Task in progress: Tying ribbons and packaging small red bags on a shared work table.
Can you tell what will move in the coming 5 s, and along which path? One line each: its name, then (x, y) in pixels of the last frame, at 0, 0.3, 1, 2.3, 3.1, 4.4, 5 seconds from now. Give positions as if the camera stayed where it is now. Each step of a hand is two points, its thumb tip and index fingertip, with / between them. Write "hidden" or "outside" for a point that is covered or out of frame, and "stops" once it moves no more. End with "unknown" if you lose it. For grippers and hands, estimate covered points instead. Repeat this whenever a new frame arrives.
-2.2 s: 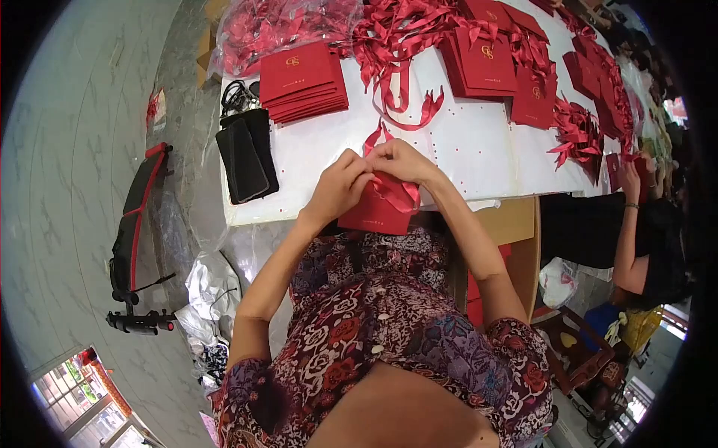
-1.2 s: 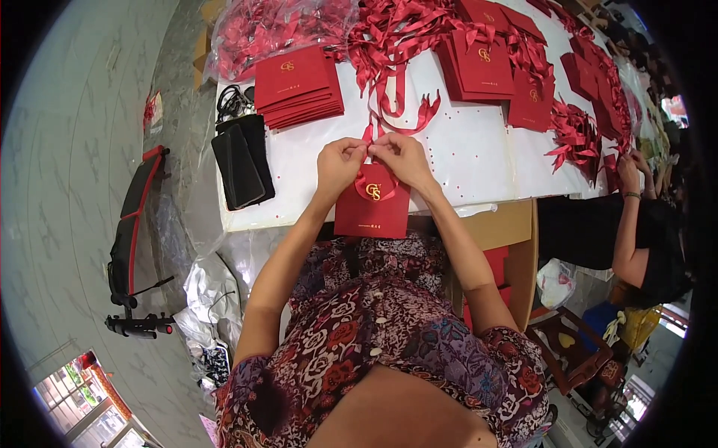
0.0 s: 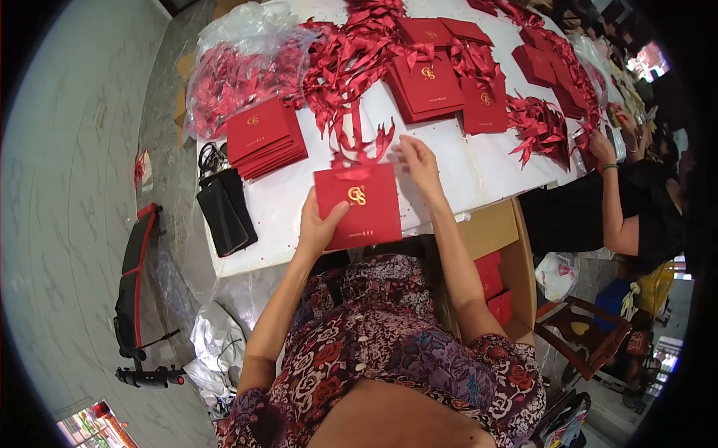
red paper gift bag with gold logo and ribbon handles: (358, 205) (378, 160) (458, 71) (426, 82) (436, 80) (423, 86) (429, 80)
left hand: (346, 203)/(337, 184) (366, 163)/(352, 145) (365, 146)/(369, 137) (411, 137)/(417, 104) (409, 132)/(412, 105) (408, 133)/(403, 102) (279, 167)/(275, 142)
right hand: (400, 143)/(396, 141) (409, 171)/(397, 166) (459, 96)/(461, 66) (427, 67)/(431, 61) (464, 69)/(463, 66) (422, 78)/(428, 67) (470, 147)/(478, 136)

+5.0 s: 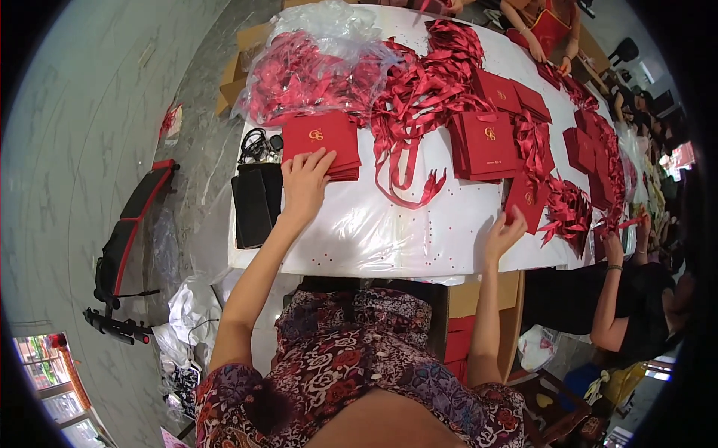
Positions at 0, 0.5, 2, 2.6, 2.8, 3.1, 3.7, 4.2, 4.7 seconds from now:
red paper gift bag with gold logo: (317, 140) (369, 197) (331, 216) (334, 217) (334, 219) (334, 223) (305, 235) (291, 228) (384, 258)
red paper gift bag with gold logo: hidden hidden hidden hidden hidden hidden (334, 232) (322, 220) (319, 223)
left hand: (326, 178)/(331, 153) (356, 238)/(368, 230) (333, 232)/(324, 201) (342, 229)/(331, 193) (349, 215)/(344, 185) (352, 206)/(347, 187) (284, 201)/(285, 203) (256, 203)/(260, 205) (402, 228)/(397, 224)
right hand: (504, 215)/(514, 206) (422, 229)/(429, 213) (499, 206)/(524, 204) (492, 205)/(504, 197) (409, 230)/(409, 219) (372, 238)/(369, 218) (358, 256)/(358, 227) (348, 244)/(349, 219) (431, 182)/(440, 185)

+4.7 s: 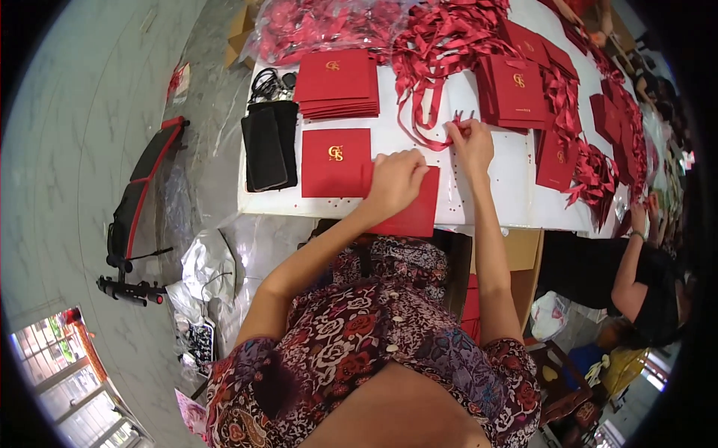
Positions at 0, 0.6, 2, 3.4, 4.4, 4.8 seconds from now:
red paper gift bag with gold logo: (404, 202) (399, 205) (406, 208) (399, 206) (408, 200) (402, 184)
red satin ribbon: (440, 143) (466, 181) (445, 190) (437, 196) (442, 191) (435, 175)
left hand: (424, 169)/(418, 165) (417, 185)/(412, 166) (409, 182)/(415, 171) (418, 184)/(420, 175) (427, 188)/(431, 183) (419, 153)/(419, 144)
right hand: (454, 124)/(463, 129) (508, 174)/(499, 175) (426, 188)/(431, 188) (433, 181)/(437, 176) (442, 145)/(437, 144) (438, 199)/(445, 197)

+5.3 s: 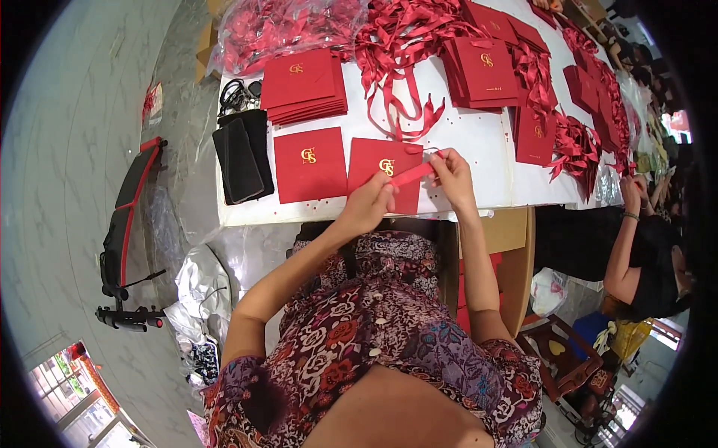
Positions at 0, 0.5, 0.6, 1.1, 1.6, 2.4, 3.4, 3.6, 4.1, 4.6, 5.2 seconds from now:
red paper gift bag with gold logo: (385, 176) (385, 176) (385, 176) (386, 182) (396, 186) (385, 204) (380, 207) (382, 208) (395, 179) (380, 180) (371, 189)
red satin ribbon: (412, 174) (395, 166) (396, 164) (408, 155) (407, 154) (394, 203) (393, 192) (395, 196) (423, 179) (409, 157) (371, 132)
red satin ribbon: hidden hidden hidden hidden hidden hidden (395, 132) (395, 132) (395, 132) (395, 132) (401, 145)
left hand: (390, 187)/(393, 190) (373, 168)/(376, 183) (371, 163)/(371, 172) (367, 161)/(365, 145) (367, 158)/(369, 153) (385, 182)/(384, 176) (391, 154)/(381, 153) (393, 154)/(388, 153) (373, 181)/(372, 165) (355, 207)/(359, 186) (391, 196)/(382, 169)
right hand: (427, 157)/(429, 158) (378, 175)/(380, 166) (380, 173)/(382, 166) (379, 161)/(385, 160) (376, 164)/(384, 162) (388, 171)/(386, 175) (404, 149)/(409, 152) (399, 149)/(396, 152) (446, 138)/(437, 139) (435, 128)/(426, 131) (426, 142)/(429, 142)

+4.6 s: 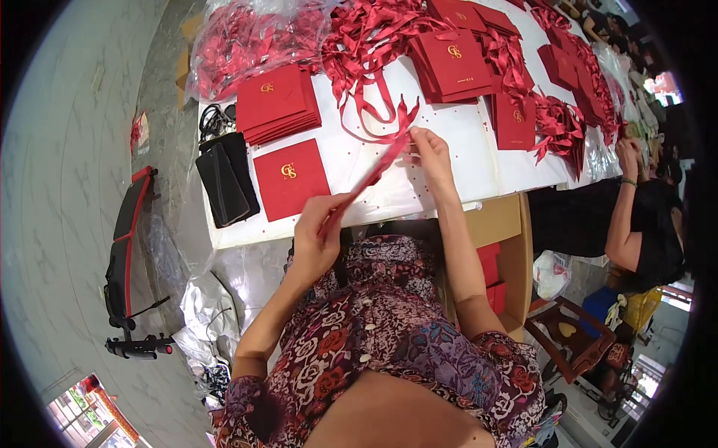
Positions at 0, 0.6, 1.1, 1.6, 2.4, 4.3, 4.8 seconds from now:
red paper gift bag with gold logo: (361, 187) (355, 196) (353, 198) (354, 195) (365, 205) (318, 205) (330, 191)
red satin ribbon: (387, 160) (350, 139) (352, 143) (348, 139) (365, 149) (328, 161) (354, 157)
red satin ribbon: (376, 138) (380, 149) (378, 198) (409, 196) hidden (426, 145) (426, 145)
left hand: (339, 216)/(341, 195) (376, 201)/(365, 176) (376, 187)/(382, 181) (337, 175)/(326, 156) (342, 164)/(340, 154) (324, 169)/(336, 157) (298, 153)/(307, 149)
right hand: (413, 128)/(405, 133) (405, 143)/(409, 143) (378, 200)/(383, 197) (430, 168)/(427, 167) (396, 166)/(396, 162) (383, 138)/(386, 126) (360, 174)/(371, 165)

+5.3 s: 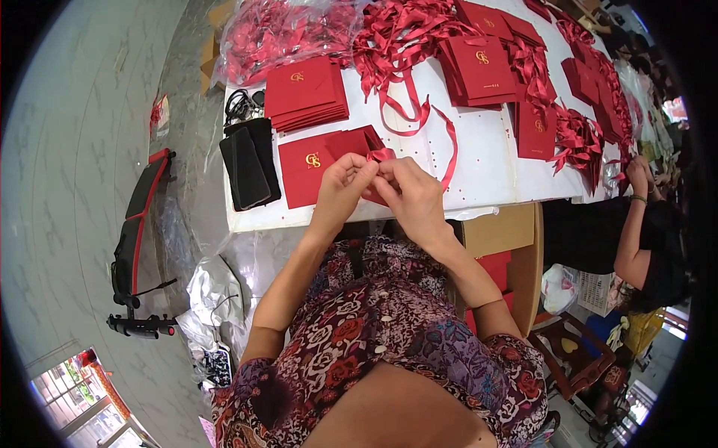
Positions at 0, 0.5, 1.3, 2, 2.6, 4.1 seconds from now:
red paper gift bag with gold logo: (360, 164) (379, 160) (377, 183) (387, 178) (383, 181) (390, 189)
red satin ribbon: (379, 157) (379, 164) (379, 197) (381, 189) (368, 172) (379, 196)
left hand: (373, 165)/(372, 169) (355, 178)/(363, 186) (373, 161)/(369, 168) (374, 159)/(370, 165) (377, 166)/(376, 159) (383, 169)/(385, 164)
right hand: (377, 180)/(384, 171) (404, 160)/(410, 163) (390, 172)/(400, 159) (406, 167)/(408, 160) (398, 172)/(399, 165) (396, 165)/(405, 164)

